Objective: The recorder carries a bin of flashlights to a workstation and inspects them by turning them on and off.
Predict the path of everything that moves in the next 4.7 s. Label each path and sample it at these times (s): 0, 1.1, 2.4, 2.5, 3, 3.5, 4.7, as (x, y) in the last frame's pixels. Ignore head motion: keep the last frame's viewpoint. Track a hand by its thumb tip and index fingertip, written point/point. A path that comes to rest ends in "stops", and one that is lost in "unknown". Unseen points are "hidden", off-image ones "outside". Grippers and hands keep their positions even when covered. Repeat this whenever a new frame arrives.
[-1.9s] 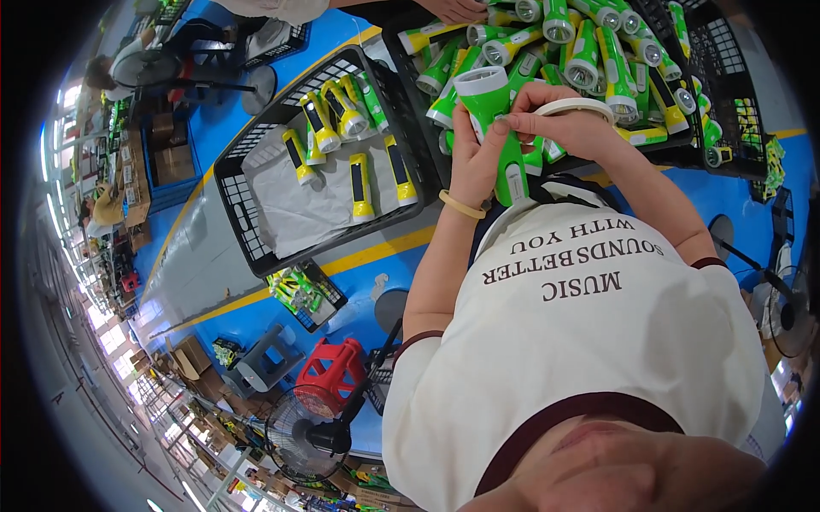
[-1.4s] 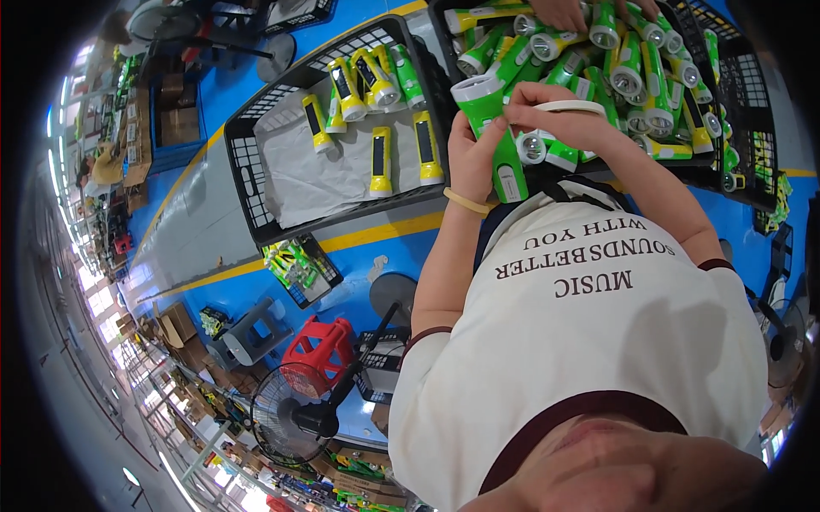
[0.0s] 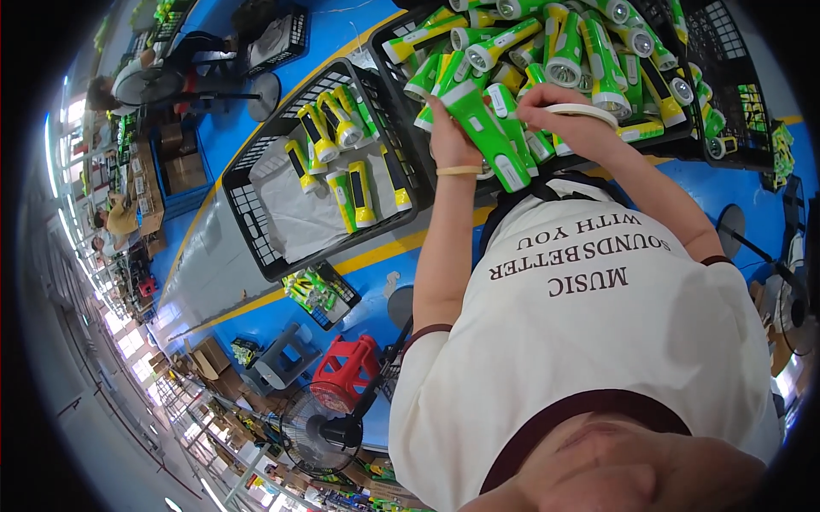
white tape roll: (582, 113) (545, 132) (589, 115) (619, 120) (632, 129) (611, 107) (571, 127)
green and yellow flashlight: (484, 134) (464, 144) (319, 202) (331, 206) stops
green and yellow flashlight: hidden hidden hidden hidden (518, 112) (517, 95) (372, 176)
left hand: (426, 98)/(465, 87) (442, 143)/(451, 115) (323, 200)/(315, 202) (318, 157)/(307, 155) (538, 149)/(510, 116) (554, 139)/(511, 88) (381, 174)/(361, 171)
right hand: (523, 114)/(523, 115) (482, 140)/(494, 138) (534, 105)/(543, 112) (570, 99)/(574, 107) (585, 112)/(585, 117) (558, 127)/(565, 130) (518, 124)/(525, 128)

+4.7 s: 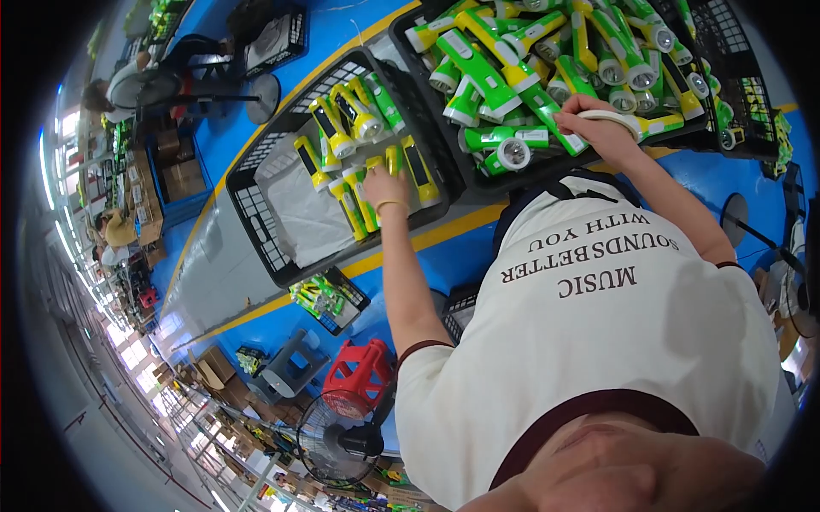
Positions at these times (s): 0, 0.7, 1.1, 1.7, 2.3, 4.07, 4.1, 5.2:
white tape roll: (610, 120) (632, 102) (599, 125) (504, 147) (621, 102) (627, 87) (621, 85) (610, 116)
green and yellow flashlight: hidden (553, 74) (509, 101) (411, 160) (333, 214) stops
green and yellow flashlight: hidden hidden hidden hidden hidden (546, 80) (539, 87) (318, 226)
left hand: (402, 171)/(380, 167) (567, 123)/(528, 85) (518, 137)/(499, 111) (423, 166)/(423, 155) (463, 93)/(441, 84) (546, 113)/(533, 92) (543, 117)/(532, 97) (330, 223)/(325, 228)
right hand: (559, 115)/(564, 120) (580, 113)/(580, 116) (537, 134)/(553, 127) (454, 160)/(465, 157) (572, 92)/(575, 98) (580, 104)/(587, 102) (578, 105)/(584, 103) (556, 111)/(564, 115)

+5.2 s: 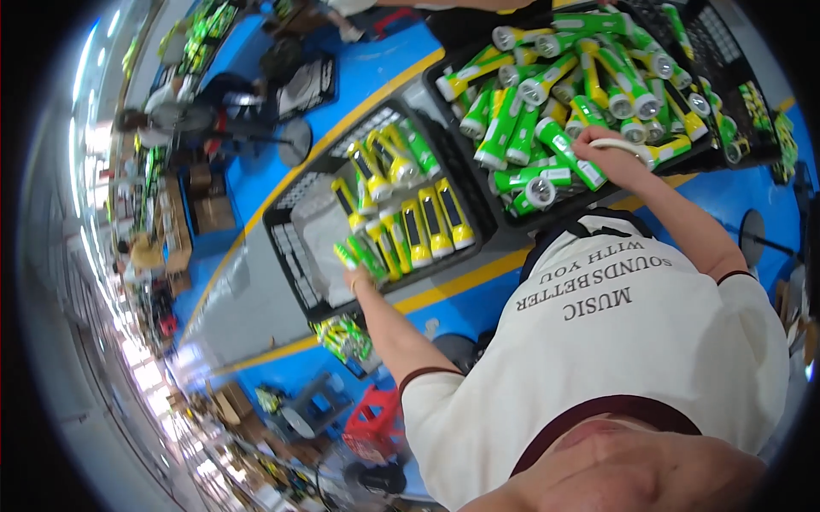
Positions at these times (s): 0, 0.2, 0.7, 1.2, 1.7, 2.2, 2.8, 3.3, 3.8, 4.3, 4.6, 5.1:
white tape roll: (623, 148) (631, 145) (708, 115) (718, 106) (658, 117) (649, 131) (664, 109) (671, 110) (722, 136) (695, 131) (670, 149) (649, 152)
green and yellow flashlight: hidden hidden (633, 72) (629, 148) (588, 140) (575, 148) (396, 216) (411, 228) stops
green and yellow flashlight: hidden hidden hidden hidden hidden hidden hidden hidden (627, 77) (630, 113) (599, 133) (560, 139)
left hand: (362, 260)/(357, 265) (361, 219)/(345, 222) (631, 92)/(651, 84) (622, 123)/(638, 134) (607, 142)/(585, 111) (572, 128)/(575, 121) (391, 197)/(382, 206) (549, 111)/(537, 91) (636, 96)/(626, 55) (633, 136)/(601, 84) (612, 161)/(570, 107) (587, 169)/(533, 100)
right hand: (575, 148)/(582, 152) (589, 142)/(595, 145) (679, 86)/(676, 90) (687, 88)/(685, 92) (617, 123)/(617, 129) (598, 131)/(606, 126) (625, 102)/(629, 101) (632, 104)/(639, 110) (691, 112)/(692, 122) (696, 112)/(688, 123) (664, 127)/(662, 142) (636, 137)/(635, 152)

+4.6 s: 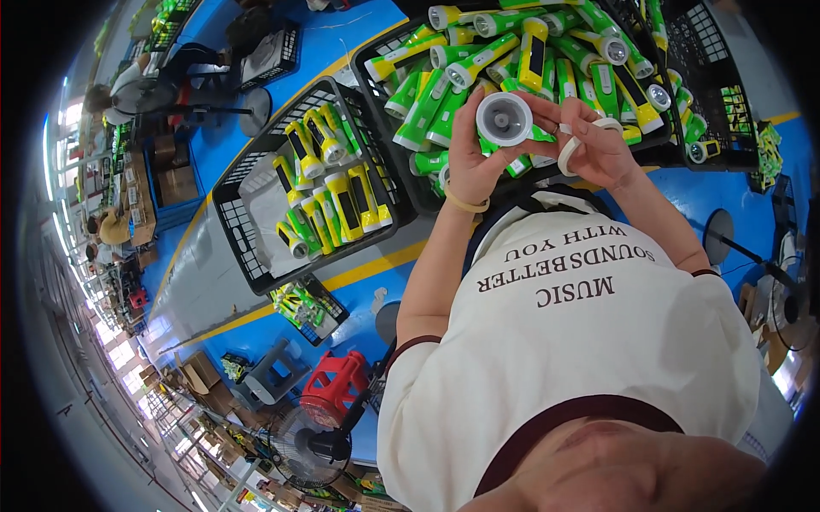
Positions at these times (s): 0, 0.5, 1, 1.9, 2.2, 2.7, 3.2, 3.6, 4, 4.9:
white tape roll: (586, 141) (553, 143) (565, 148) (560, 145) (559, 153) (567, 160) (577, 134) (575, 130) (582, 130) (571, 113)
green and yellow flashlight: (504, 120) (456, 128) (445, 131) (465, 119) (455, 128) (460, 127) (461, 122) (458, 115) (460, 109) (481, 130)
left hand: (523, 150)/(480, 93) (493, 158)/(440, 87) (486, 148)/(457, 107) (481, 154)/(460, 105) (492, 153)/(449, 99) (482, 146)/(460, 111) (477, 139)/(464, 109) (474, 134)/(458, 102) (483, 133)/(457, 95) (443, 104)/(470, 77)
right hand: (579, 116)/(577, 132) (536, 126)/(536, 142) (525, 164)/(530, 166) (532, 129)/(535, 139) (525, 147)/(527, 154) (516, 166)/(519, 168) (520, 126)/(524, 129) (520, 117)/(519, 121) (528, 112)/(527, 117) (491, 119)/(502, 120)

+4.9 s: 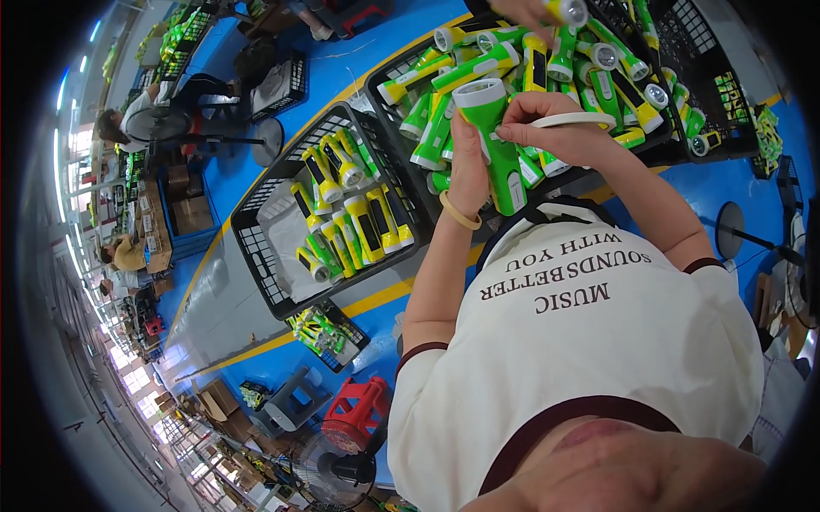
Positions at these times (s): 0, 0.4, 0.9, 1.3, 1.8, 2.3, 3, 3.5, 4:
white tape roll: (574, 120) (568, 120) (617, 90) (613, 69) (612, 70) (666, 90) (704, 113) (702, 110) (726, 115)
green and yellow flashlight: (493, 145) (488, 143) (502, 128) (529, 120) (525, 90) (553, 63) (647, 56) (655, 65) (662, 69)
left hand: (457, 122)/(479, 95) (484, 136)/(466, 95) (517, 154)/(496, 109) (536, 146)/(523, 104) (524, 105)/(513, 65) (549, 77)/(542, 32) (630, 72)/(647, 38) (637, 83)/(647, 50) (601, 65)/(587, 18)
right hand: (502, 133)/(512, 133) (500, 134)/(508, 132) (564, 64)/(558, 72) (534, 58)/(529, 59) (540, 52)/(537, 52) (612, 55)/(608, 61) (660, 93)/(670, 98) (664, 92)/(669, 98) (694, 92)/(694, 94)

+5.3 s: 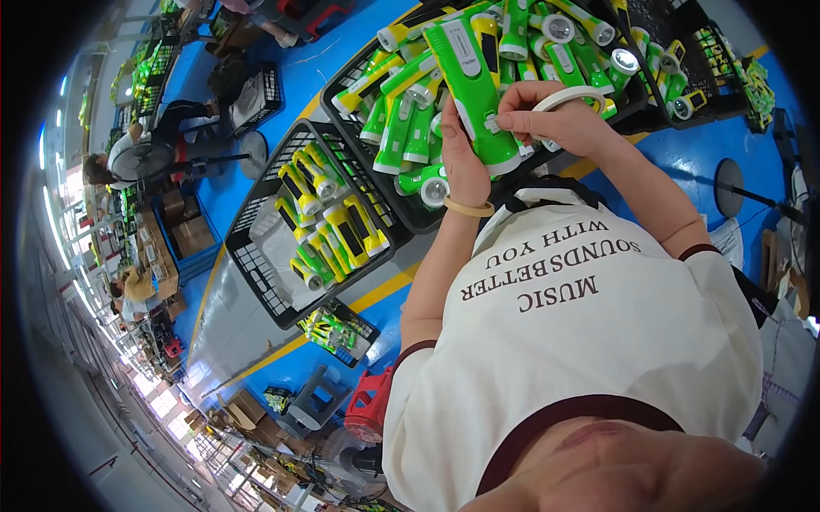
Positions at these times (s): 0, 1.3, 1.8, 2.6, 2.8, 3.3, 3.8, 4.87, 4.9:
white tape roll: (569, 97) (530, 112) (511, 121) (517, 120) (508, 124) (455, 172) (492, 135) (533, 92) (526, 97)
green and yellow flashlight: (471, 95) (432, 132) (340, 226) (366, 225) stops
green and yellow flashlight: hidden hidden hidden (420, 121) (423, 136) (387, 190) (332, 242) (321, 249) (321, 249)
left hand: (439, 124)/(459, 86) (458, 152)/(452, 128) (365, 228)/(360, 231) (397, 158)/(428, 132) (417, 169)/(424, 144) (406, 206)/(392, 188) (343, 250)/(337, 260) (472, 138)/(441, 103) (469, 143)/(434, 107)
right hand: (500, 121)/(508, 123) (475, 140)/(484, 132) (460, 130)/(468, 129) (463, 145)/(467, 149) (451, 154)/(457, 156) (416, 202)/(424, 192) (446, 153)/(454, 152) (472, 116)/(478, 116) (468, 122)/(475, 122)

